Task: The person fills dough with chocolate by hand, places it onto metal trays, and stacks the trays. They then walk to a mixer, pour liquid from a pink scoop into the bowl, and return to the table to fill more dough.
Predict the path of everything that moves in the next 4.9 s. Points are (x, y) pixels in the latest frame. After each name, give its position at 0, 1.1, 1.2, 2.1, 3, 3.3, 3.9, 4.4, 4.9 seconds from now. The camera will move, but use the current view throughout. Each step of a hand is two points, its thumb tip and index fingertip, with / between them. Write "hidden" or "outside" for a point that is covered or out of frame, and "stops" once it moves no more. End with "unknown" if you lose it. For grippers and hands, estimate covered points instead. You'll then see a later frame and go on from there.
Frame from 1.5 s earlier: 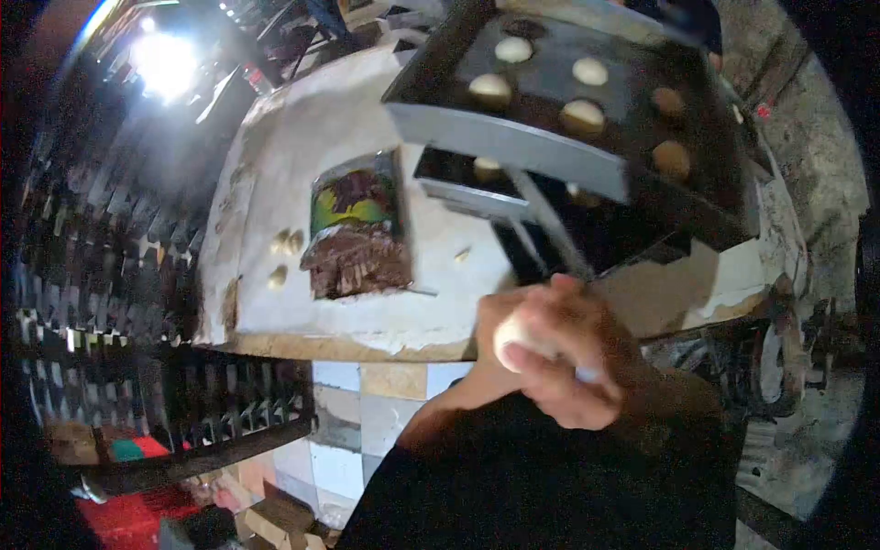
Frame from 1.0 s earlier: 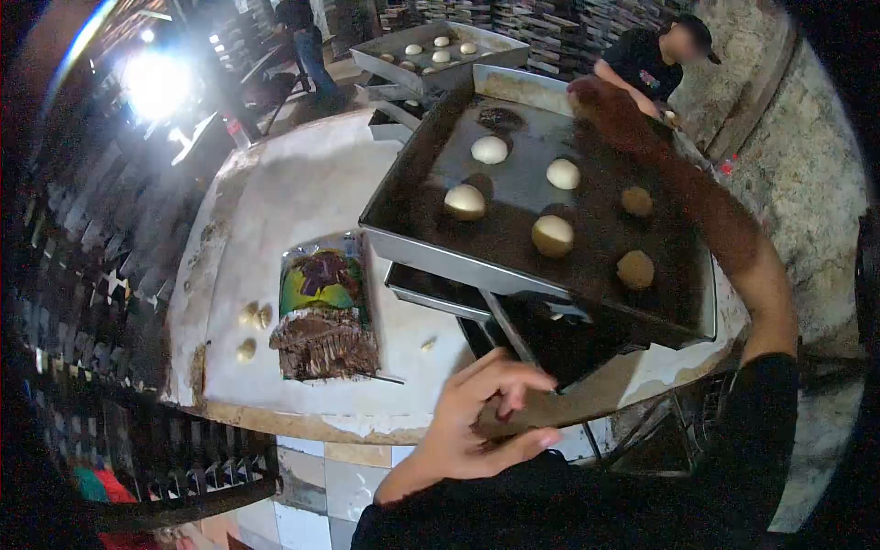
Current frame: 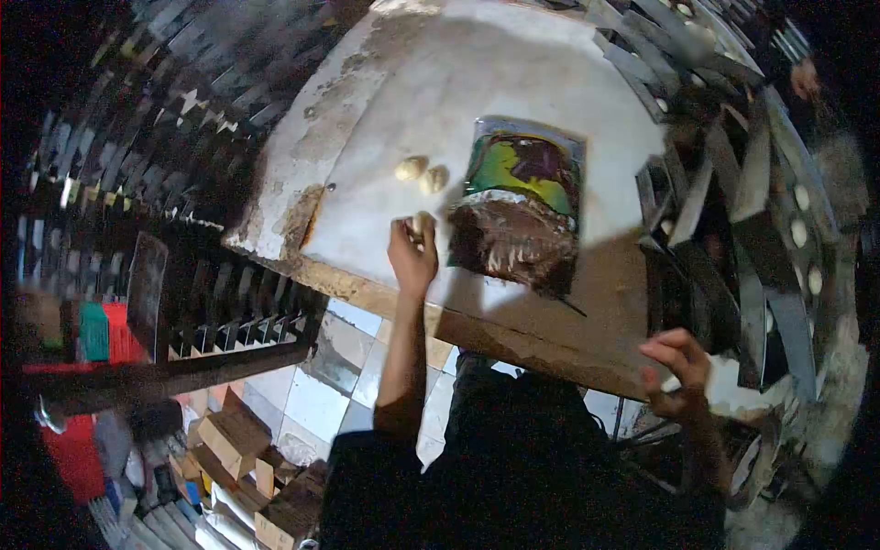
dough ball: (422, 223) (495, 457) (472, 469) (413, 326) (491, 303) (422, 398) (421, 534) (665, 520) (741, 459)
thin metal fork: (568, 304) (568, 304) (568, 304) (520, 267) (529, 288) (539, 290) (556, 296) (568, 299) (568, 299)
left hand: (431, 223)/(418, 225) (493, 464)/(506, 447) (472, 473)/(488, 456) (397, 331)/(402, 302) (468, 298)/(483, 277) (449, 403)/(396, 369) (434, 532)/(431, 525) (640, 537)/(659, 513) (760, 460)/(755, 439)
right hand: (650, 366)/(649, 349) (525, 432)/(503, 407) (482, 460)/(464, 432) (538, 280)/(526, 260) (523, 313)/(522, 299) (437, 418)/(440, 399) (434, 542)/(435, 525) (666, 522)/(679, 510) (740, 450)/(745, 444)

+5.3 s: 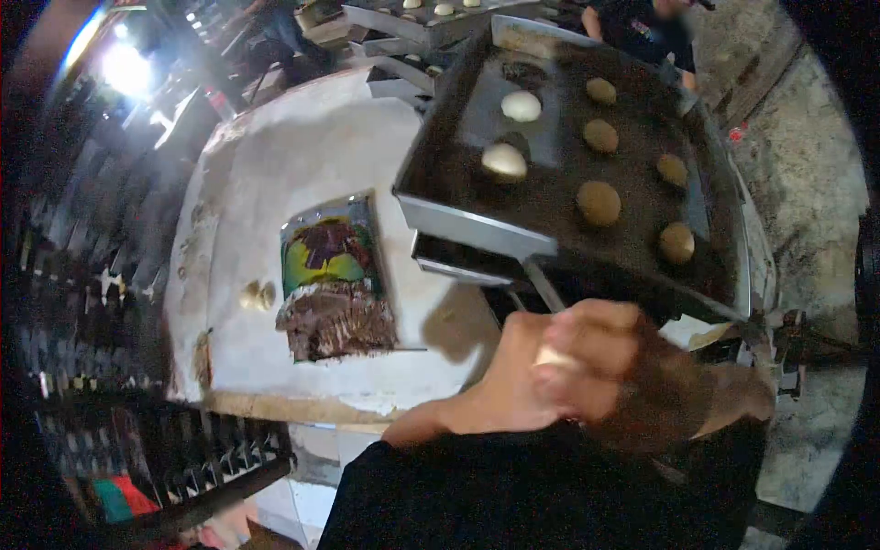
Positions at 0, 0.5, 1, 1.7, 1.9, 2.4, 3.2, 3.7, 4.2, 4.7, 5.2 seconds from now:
dough ball: (553, 360) hidden hidden (522, 63) stops
dough ball: (267, 297) (267, 297) (262, 301) (491, 430) (475, 491) outside (343, 481) (273, 433) (299, 377) (287, 394) (244, 518)
thin metal fork: (403, 349) (403, 349) (403, 349) (403, 349) (403, 349) (403, 349) (403, 349) (337, 348) (347, 361) (334, 362) (396, 361)
left hand: (592, 393)/(592, 348) (413, 283)/(409, 251) (262, 314)/(261, 325) (477, 451)/(469, 419) (469, 508)/(446, 474) outside (319, 486)/(337, 471) (258, 441)/(267, 419) (281, 380)/(295, 366) (263, 398)/(278, 378) (271, 528)/(231, 513)
right hand: (579, 405)/(564, 370) (521, 62)/(525, 61) (562, 146)/(561, 131) (520, 440)/(503, 422) (511, 510)/(496, 506) outside (372, 412)/(362, 392) (345, 358)/(335, 350) (344, 363)/(335, 361) (314, 391)/(310, 379) (258, 530)/(249, 525)

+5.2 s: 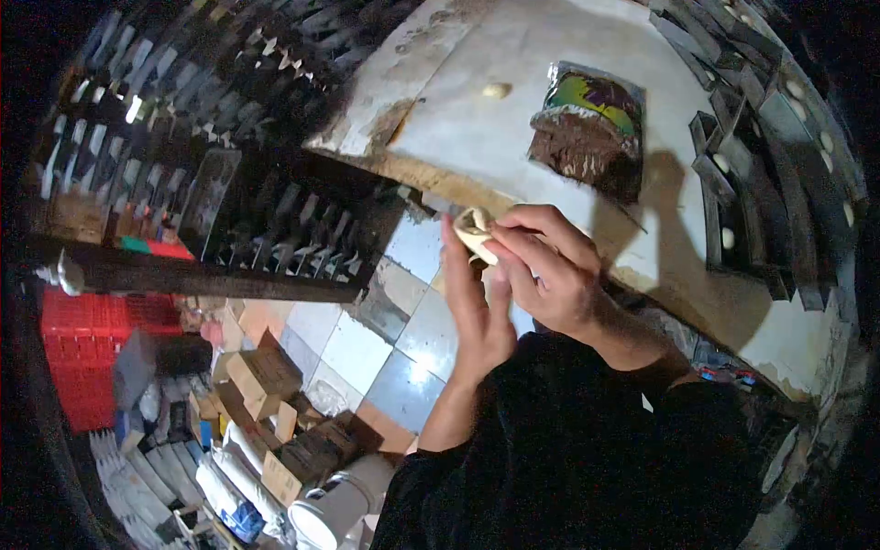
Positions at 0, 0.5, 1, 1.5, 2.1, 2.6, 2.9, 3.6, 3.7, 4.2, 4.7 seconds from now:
dough ball: (476, 232) (412, 410) (665, 377) (833, 277) hidden (849, 190) (849, 190) hidden hidden hidden hidden
deep metal baking tray: (804, 151) (804, 151) (804, 151) (804, 151) (804, 151) (792, 178) (809, 168) (793, 166) stops
left hand: (510, 266)/(438, 222) (454, 403)/(426, 391) (670, 420)/(668, 384) (845, 277)/(832, 274) unknown
right hand: (495, 255)/(498, 237) (432, 439)/(427, 416) (666, 403)/(681, 379) (835, 304)/(840, 289) unknown

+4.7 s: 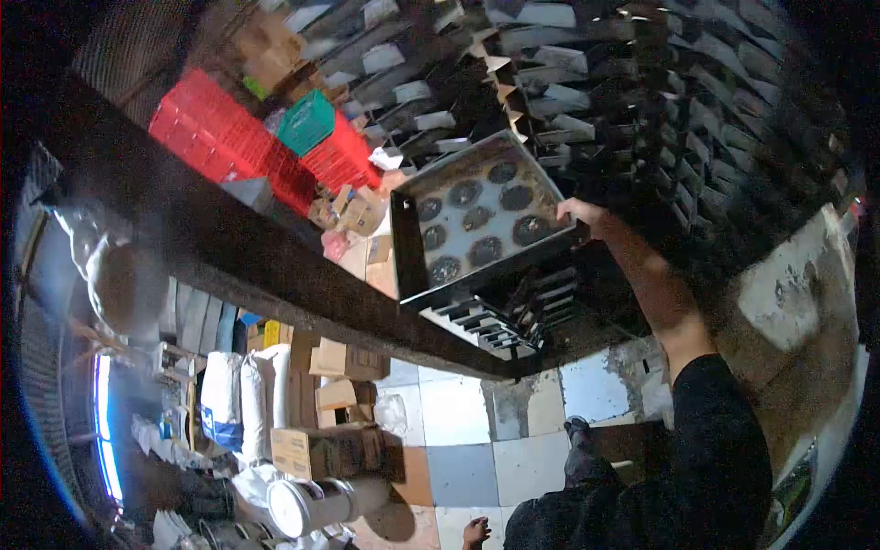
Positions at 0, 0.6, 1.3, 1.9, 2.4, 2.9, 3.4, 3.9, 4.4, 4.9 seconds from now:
dough ball: (783, 446) (783, 446) (783, 446) (783, 446) (782, 446) hidden hidden outside outside outside
dark stained metal baking tray: (478, 220) (812, 378) hidden hidden hidden hidden hidden hidden hidden hidden
left hand: (484, 516)/(486, 514) (491, 493)/(494, 491) (604, 495)/(603, 498) outside (781, 452)/(782, 440) unknown

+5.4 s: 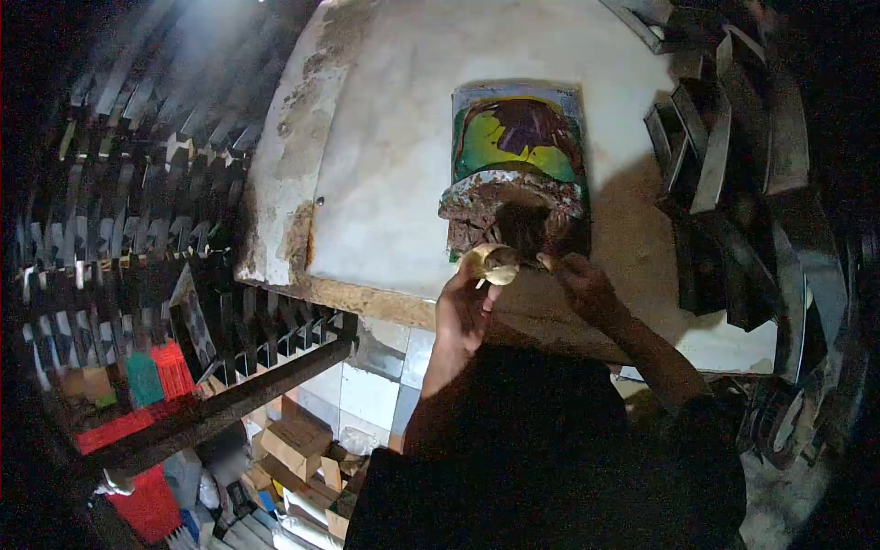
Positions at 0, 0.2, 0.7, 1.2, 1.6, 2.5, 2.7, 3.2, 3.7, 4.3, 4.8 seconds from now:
dough ball: (492, 263) (465, 272) (349, 440) (346, 498) (401, 534) (746, 484) (797, 446) (847, 335) hidden hidden hidden
thin metal fork: (529, 264) (551, 263) (572, 287) stops
left hand: (464, 263)/(483, 251) (436, 270)/(455, 251) (370, 461)/(324, 403) (369, 499)/(332, 495) (383, 549)/(397, 530) unknown
right hand: (557, 278)/(546, 260) (563, 275)/(559, 255) (377, 449)/(364, 449) (351, 519)/(340, 512) (402, 543)/(392, 534) unknown

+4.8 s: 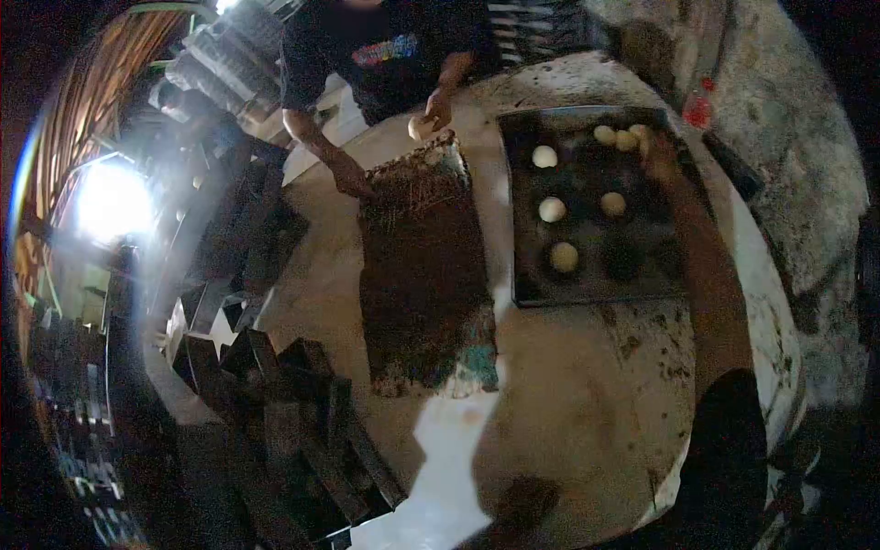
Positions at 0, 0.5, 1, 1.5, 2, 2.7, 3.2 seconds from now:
clump of dough pieces: (643, 136) (660, 163) outside outside outside hidden hidden
left hand: (556, 491)/(550, 482) (551, 486)/(546, 479) (479, 543)/(478, 533) outside outside outside outside
right hand: (634, 146)/(642, 125) (664, 162)/(675, 168) outside outside outside outside outside

